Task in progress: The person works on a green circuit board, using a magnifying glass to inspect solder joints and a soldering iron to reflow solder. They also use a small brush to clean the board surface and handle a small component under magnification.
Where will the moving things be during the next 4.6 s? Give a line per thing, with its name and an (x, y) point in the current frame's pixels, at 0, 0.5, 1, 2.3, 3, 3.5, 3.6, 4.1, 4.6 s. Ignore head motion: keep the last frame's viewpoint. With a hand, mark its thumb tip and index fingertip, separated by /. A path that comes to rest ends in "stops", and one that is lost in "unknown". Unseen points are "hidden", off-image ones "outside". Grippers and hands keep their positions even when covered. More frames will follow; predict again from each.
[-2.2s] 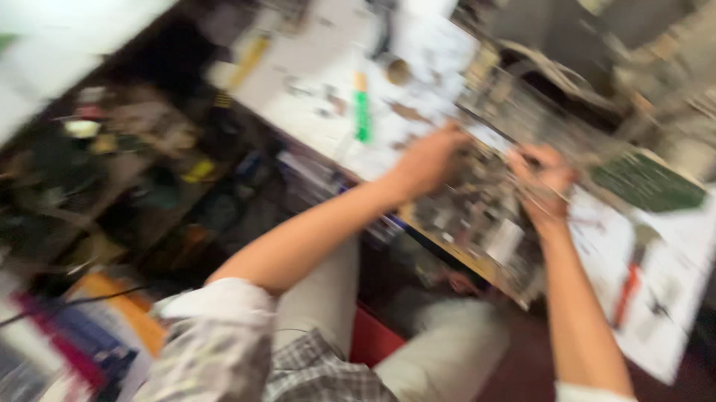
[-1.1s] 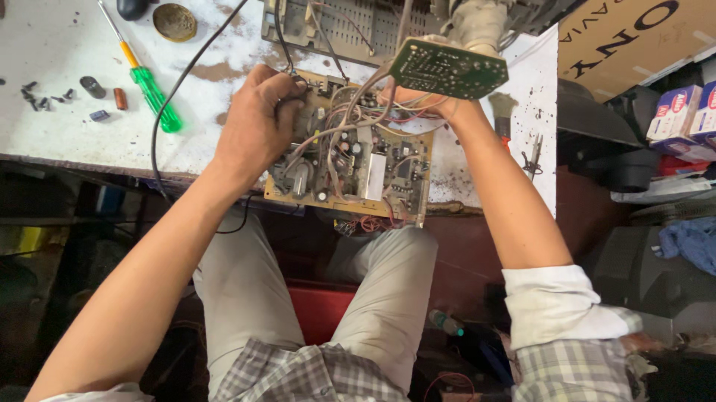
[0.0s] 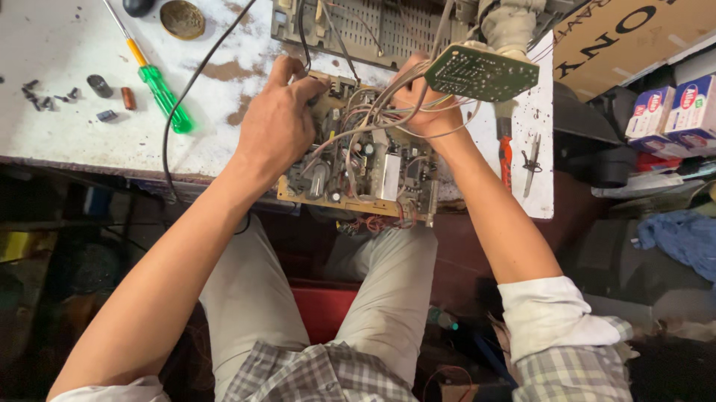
large green and tan circuit board: (360, 151) (346, 155) (334, 157) (341, 168) (335, 178) (337, 216) (336, 209) (308, 142) (321, 142)
red wire bundle with yellow-tipped connector: (369, 223) (369, 223) (369, 223) (369, 223) (369, 223) (355, 334) (355, 340) (385, 245) (407, 224)
left hand: (303, 103)/(323, 87) (325, 87)/(325, 77) (323, 75)/(327, 59) (344, 107)/(344, 89) (256, 238)/(267, 175) (249, 302)/(241, 207) (243, 287)/(229, 190) (244, 65)/(253, 92) (258, 66)/(262, 94)
right hand: (395, 83)/(404, 86) (396, 78)/(399, 80) (382, 109)/(380, 93) (421, 92)/(415, 87) (369, 269)/(416, 201) (408, 255)/(432, 195) (416, 248)/(440, 184) (414, 174)/(413, 140) (433, 155)/(425, 130)

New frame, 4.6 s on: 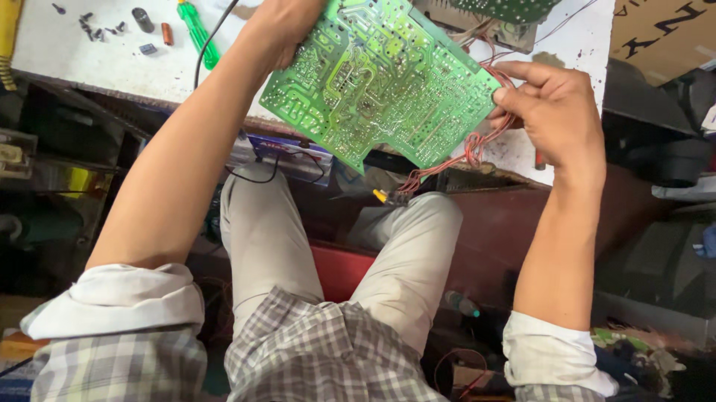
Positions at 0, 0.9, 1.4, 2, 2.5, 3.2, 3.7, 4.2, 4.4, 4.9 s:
large green and tan circuit board: (378, 80) (316, 118) (371, 92) (391, 105) stops
yellow soldering iron: (7, 31) (7, 31) (7, 31) (7, 31) (7, 31) (7, 31) (7, 31) outside outside (453, 242)
red wire bundle with yellow-tipped connector: (464, 154) (449, 174) (440, 169) (453, 195) stops
left hand: outside/(329, 23) (272, 25)/(267, 53) (316, 15)/(310, 27) (334, 117)/(325, 112) (495, 322)/(530, 283) (132, 197)/(193, 242) (71, 102)/(29, 82) outside (28, 187)/(14, 184) (410, 320)/(385, 277)
right hand: (497, 93)/(492, 69) (458, 126)/(456, 118) (458, 155)/(460, 151) (545, 204)/(547, 200) (575, 279)/(516, 223) (297, 259)/(291, 241) (333, 251)/(334, 241) (316, 252)/(314, 244) (262, 258)/(246, 236) (411, 250)/(463, 227)

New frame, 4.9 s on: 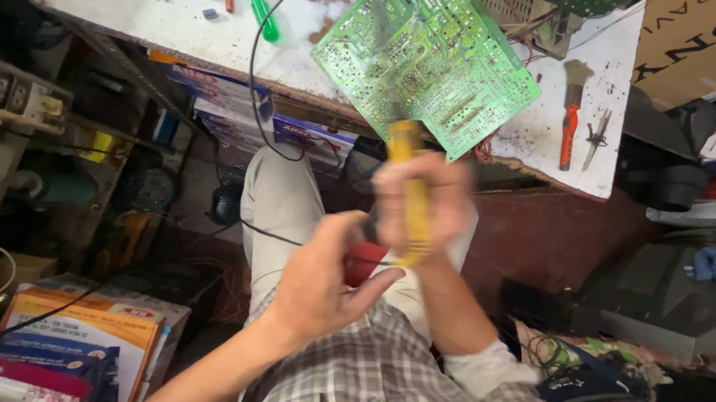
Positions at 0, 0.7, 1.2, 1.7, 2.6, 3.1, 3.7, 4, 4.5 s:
yellow soldering iron: (407, 156) (513, 269) (591, 351) (570, 324) (584, 250) (601, 272) (544, 219) (461, 168) (410, 142)
round tin of soldering flux: outside outside outside outside outside outside (394, 7) (332, 63) (321, 66)
left hand: (380, 272)/(356, 234) (66, 114)/(60, 109) (235, 291)/(222, 250) (272, 263)/(255, 257) (276, 222)/(264, 209) outside (342, 49)/(331, 19) (340, 90)/(312, 46) (347, 94)/(320, 46)
right hand: (377, 184)/(414, 160) (643, 221)/(601, 219) (644, 374)/(613, 379) (648, 345)/(582, 320) (665, 269)/(614, 245) (657, 293)/(622, 269) (569, 238)/(552, 213) (473, 169)/(465, 156) (407, 129)/(407, 118)

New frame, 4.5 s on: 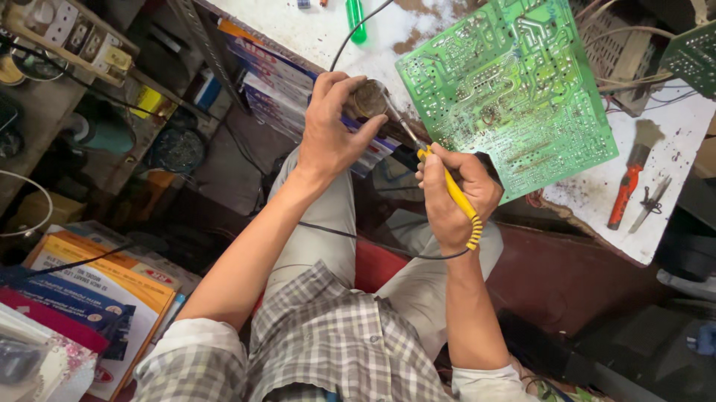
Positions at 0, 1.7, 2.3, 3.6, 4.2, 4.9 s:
yellow soldering iron: (436, 170) (597, 319) (602, 323) (529, 274) (508, 253) (511, 243)
round tin of soldering flux: (368, 99) (324, 120) stops
black magnifying glass: hidden hidden (417, 202) (500, 198) stops
right hand: (433, 157)/(434, 148) (619, 331)/(604, 328) (624, 339)/(611, 322) (545, 277)/(538, 275) (514, 252)/(515, 250) (529, 243)/(517, 245)

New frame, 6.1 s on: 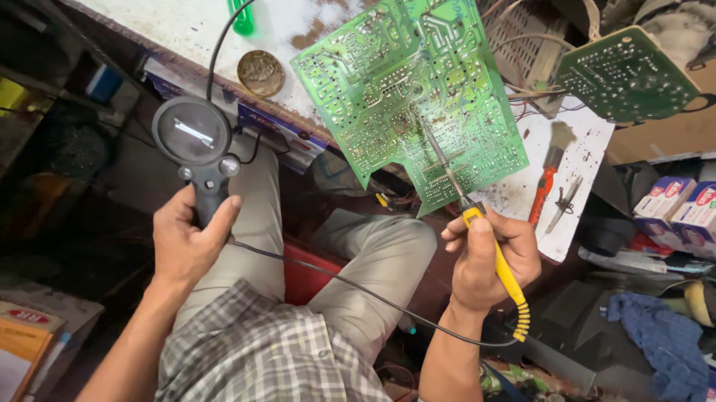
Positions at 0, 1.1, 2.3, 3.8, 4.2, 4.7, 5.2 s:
yellow soldering iron: (474, 219) (454, 202) (465, 204) (479, 232) (466, 232) (448, 221) (455, 217)
black magnifying glass: (197, 147) (221, 173) (234, 200) (238, 194) stops
left hand: (235, 203)/(226, 210) (253, 215)/(246, 225) (261, 239)/(255, 247) (266, 235)/(258, 241) stops
right hand: (485, 221)/(485, 215) (462, 199)/(462, 196) (472, 201)/(472, 199) (489, 234)/(490, 230) (479, 234)/(474, 231) (459, 219)/(457, 218) (469, 216)/(461, 217)

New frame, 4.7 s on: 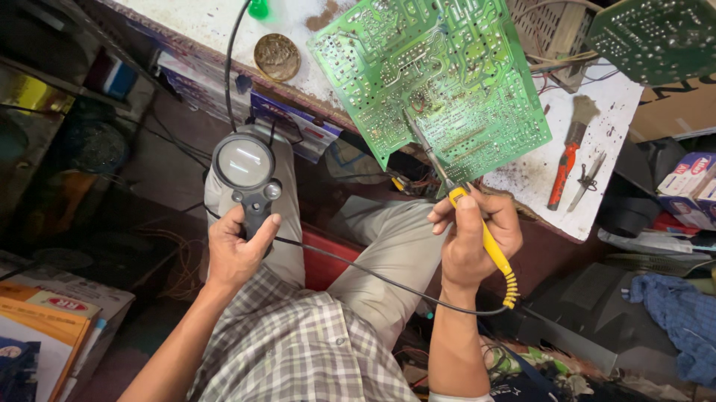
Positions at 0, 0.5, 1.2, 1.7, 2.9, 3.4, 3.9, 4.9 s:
yellow soldering iron: (460, 201) (467, 197) (470, 195) (474, 194) (476, 188) (477, 184) (494, 193) (478, 195)
right hand: (471, 199)/(469, 198) (482, 196)/(473, 197) (485, 192)/(477, 196) (489, 192)/(478, 196) (493, 185)/(484, 190) (492, 181)/(484, 188) (511, 192)/(501, 196) (495, 193)/(486, 196)

